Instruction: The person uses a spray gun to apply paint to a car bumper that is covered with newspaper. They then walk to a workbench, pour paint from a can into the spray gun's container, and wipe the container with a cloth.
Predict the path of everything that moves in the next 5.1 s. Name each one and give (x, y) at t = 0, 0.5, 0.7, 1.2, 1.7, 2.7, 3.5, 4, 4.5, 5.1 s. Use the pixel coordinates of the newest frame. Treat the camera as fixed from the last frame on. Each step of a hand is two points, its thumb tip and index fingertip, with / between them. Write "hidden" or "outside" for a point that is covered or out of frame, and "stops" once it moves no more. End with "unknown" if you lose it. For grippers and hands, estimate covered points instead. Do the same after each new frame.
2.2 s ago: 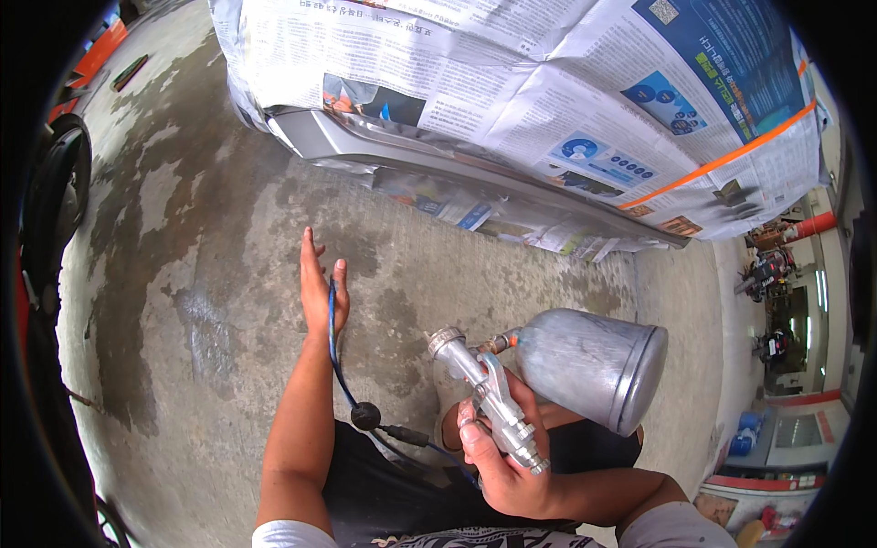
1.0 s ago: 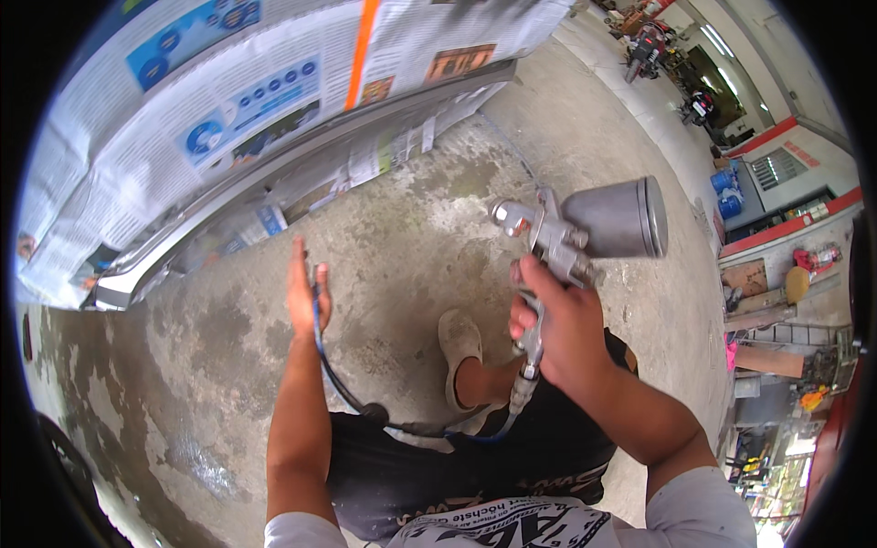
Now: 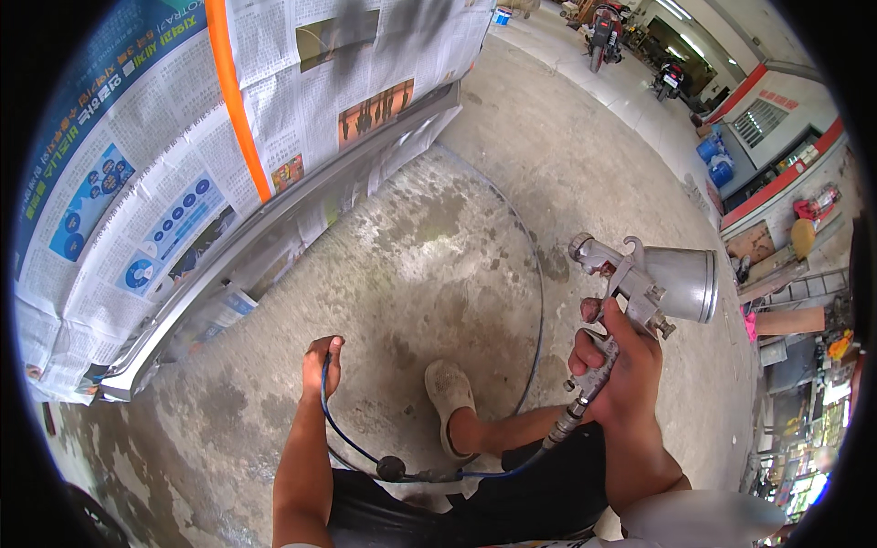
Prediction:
silver spray gun with paint cup: (639, 285) (631, 285) (630, 284) (619, 277) (601, 270) (599, 266) (568, 274) (456, 328) (380, 340) (435, 287)
blue air hose with black ball filter: (389, 467) (388, 471) (386, 474) (384, 475) (380, 478) (380, 478) (376, 477) (347, 486) (341, 499) (354, 489)
left hand: (337, 339)/(338, 342) (338, 343)/(339, 346) (337, 345)/(338, 348) (328, 348)/(330, 350) (321, 352)/(322, 355) (322, 351)/(323, 354) (305, 347)/(290, 335) (230, 371)/(192, 370) (221, 392)/(184, 392) (238, 374)/(200, 369)
right hand: (614, 302)/(600, 296) (611, 304)/(598, 293) (608, 305)/(596, 294) (598, 299)/(585, 289) (580, 298)/(564, 284) (577, 286)/(566, 271) (550, 305)/(540, 280) (449, 368)/(438, 353) (393, 384)/(380, 367) (438, 329)/(431, 341)

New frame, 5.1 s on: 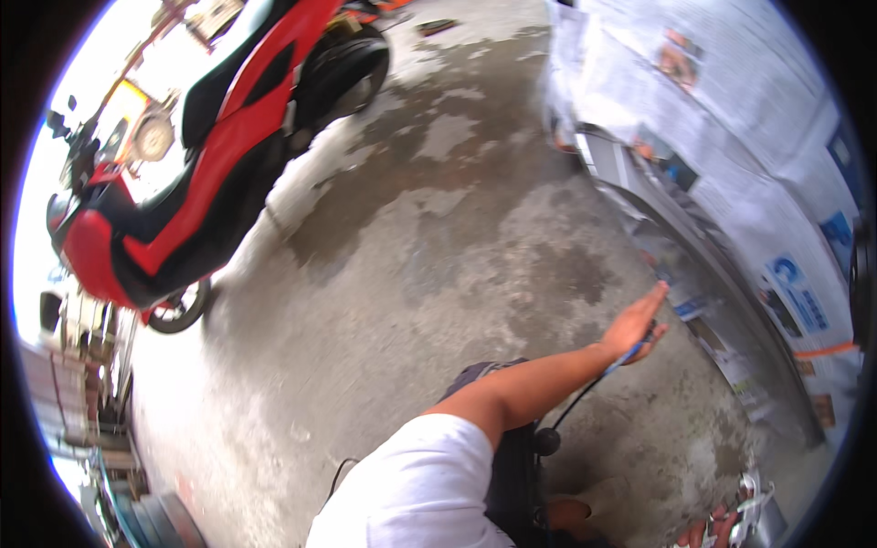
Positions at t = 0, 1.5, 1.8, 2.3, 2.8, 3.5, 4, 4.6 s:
silver spray gun with paint cup: (752, 512) outside hidden outside (734, 516) (732, 493) (728, 475) (713, 448)
blue air hose with black ball filter: (548, 440) (578, 463) (568, 465) (561, 495) (585, 523) (593, 525) (638, 521) (606, 454)
left hand: (661, 326)/(661, 283) (687, 367)/(696, 343) (688, 385)/(687, 380) (611, 418)/(617, 413) (646, 467)/(653, 448) (632, 473)/(642, 451) (683, 457)/(690, 434) (655, 387)/(644, 381)
right hand: (726, 521)/(713, 514) outside outside (704, 543)/(709, 537) (732, 518)/(741, 508) (757, 510)/(758, 504) (727, 472)/(734, 465) (693, 447)/(712, 432)

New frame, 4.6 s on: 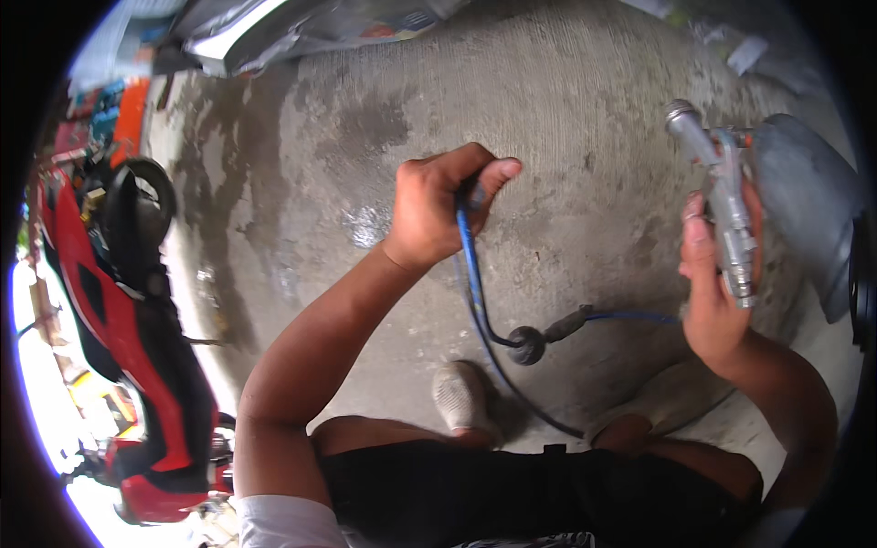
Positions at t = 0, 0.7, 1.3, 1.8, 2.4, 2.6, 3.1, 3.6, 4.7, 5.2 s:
silver spray gun with paint cup: (740, 199) (416, 154) (376, 181) (390, 187) (397, 193) (354, 212) (360, 210) (366, 213) (189, 196) (157, 200)
blue air hose with black ball filter: (523, 344) (352, 320) (335, 332) (337, 333) (339, 334) (336, 342) (327, 337) (333, 334) (382, 317) (375, 319)
left hand: (516, 173)/(496, 179) (412, 245)/(439, 233) (387, 266)/(422, 244) (391, 273)/(425, 251) (401, 273)/(426, 259) (393, 277)/(415, 265) (385, 280)/(395, 275) (397, 281)/(415, 272) (349, 244)/(351, 208) (350, 256)/(346, 220)
right hand: (694, 222)/(712, 163) (369, 182)/(397, 128) (335, 216)/(356, 156) (338, 219)/(373, 162) (346, 233)/(375, 176) (320, 261)/(337, 195) (326, 255)/(343, 196) (332, 261)/(349, 204) (223, 227)/(206, 199) (188, 212)/(171, 185)

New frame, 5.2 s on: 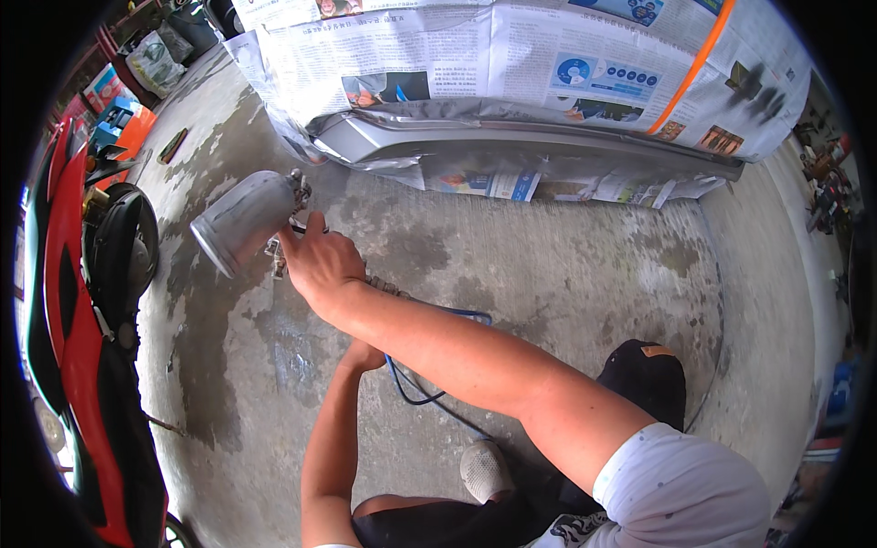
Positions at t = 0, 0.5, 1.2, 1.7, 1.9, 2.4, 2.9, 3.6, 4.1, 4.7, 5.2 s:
silver spray gun with paint cup: (267, 223) (265, 220) (321, 250) (366, 268) (376, 261) (486, 256) (485, 230) (548, 260) (418, 152) (687, 212) (641, 238)
blue air hose with black ball filter: (422, 400) (428, 400) (445, 407) (470, 392) (474, 386) (389, 419) (391, 409) (420, 390) (395, 401) (470, 379) (494, 369)
left hand: (405, 345)/(402, 316) (411, 344)/(408, 315) (417, 355)/(414, 326) (421, 353)/(420, 348) (414, 341)/(409, 340) (283, 316)/(315, 319) (296, 303)/(329, 310) (367, 263)/(392, 277) (306, 308)/(336, 316) (421, 243)/(440, 263) (482, 250)/(488, 274)
right hand: (300, 252)/(291, 219) (297, 271)/(286, 232) (361, 292)/(351, 256) (395, 291)/(385, 269) (401, 288)/(387, 264) (440, 265)/(464, 232) (448, 254)/(462, 223) (501, 269)/(522, 238) (368, 182)/(392, 155) (662, 211)/(654, 209) (614, 246)/(619, 228)

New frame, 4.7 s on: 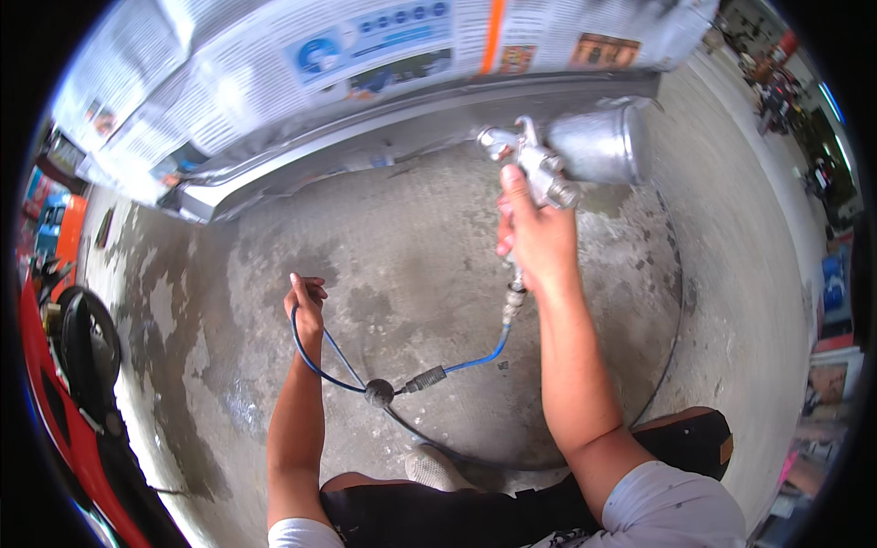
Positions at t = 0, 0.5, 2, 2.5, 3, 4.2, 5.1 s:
silver spray gun with paint cup: (551, 158) (509, 204) (659, 119) (720, 107) (743, 114) (831, 191) (854, 265)
blue air hose with black ball filter: (378, 393) (393, 382) (730, 395) (767, 288) (798, 189) (827, 160) (797, 160)
left hand: (290, 275)/(320, 286) (339, 269)/(363, 286) (637, 414)/(627, 406) (750, 350)/(748, 351) (765, 159)/(753, 175) (818, 154)/(815, 161) (804, 171)/(797, 169)
right hand: (506, 168)/(502, 167) (465, 228)/(480, 199) (655, 118)/(639, 122) (717, 106)/(708, 107) (742, 109)/(734, 111) (827, 179)/(824, 180) (850, 256)/(852, 262)

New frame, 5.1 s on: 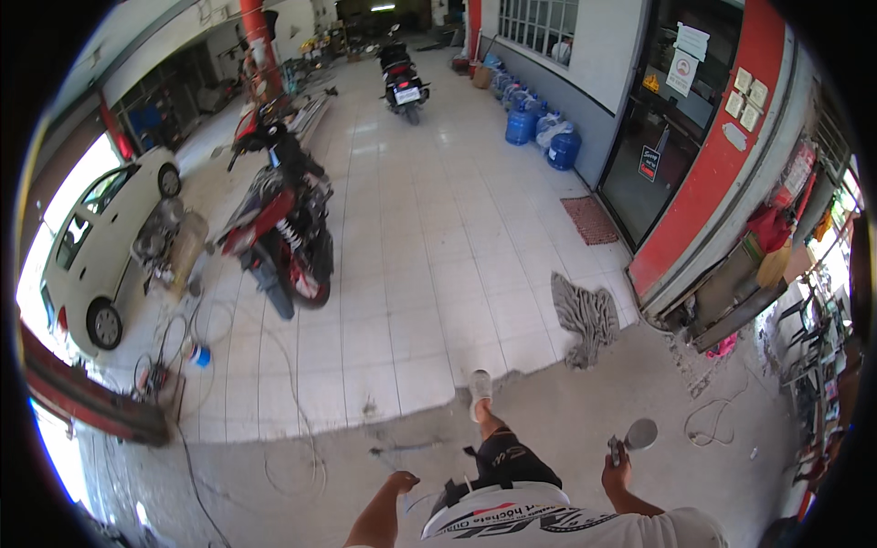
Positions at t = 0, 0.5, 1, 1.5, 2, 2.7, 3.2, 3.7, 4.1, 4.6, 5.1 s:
silver spray gun with paint cup: (626, 443) (476, 203) (442, 162) (412, 112) (370, 84) (354, 67) (349, 61) (354, 53) (360, 50) (354, 42) (347, 41)
left hand: (419, 479)/(411, 481) (374, 345)/(377, 347) (344, 175)/(343, 180) (336, 151)/(334, 156) (324, 126)/(322, 131) (315, 106)/(314, 109) (329, 76)/(328, 78) (326, 78)/(325, 81) (333, 69)/(332, 71) (354, 40)/(355, 38) (347, 38)/(347, 37)
right hand: (606, 457)/(617, 440) (468, 217)/(469, 204) (436, 171)/(440, 165) (405, 118)/(407, 114) (365, 88)/(366, 85) (352, 70)/(353, 69) (346, 62)/(348, 63) (352, 55)/(353, 55) (357, 52)/(358, 52) (355, 45)/(355, 46) (348, 43)/(348, 44)

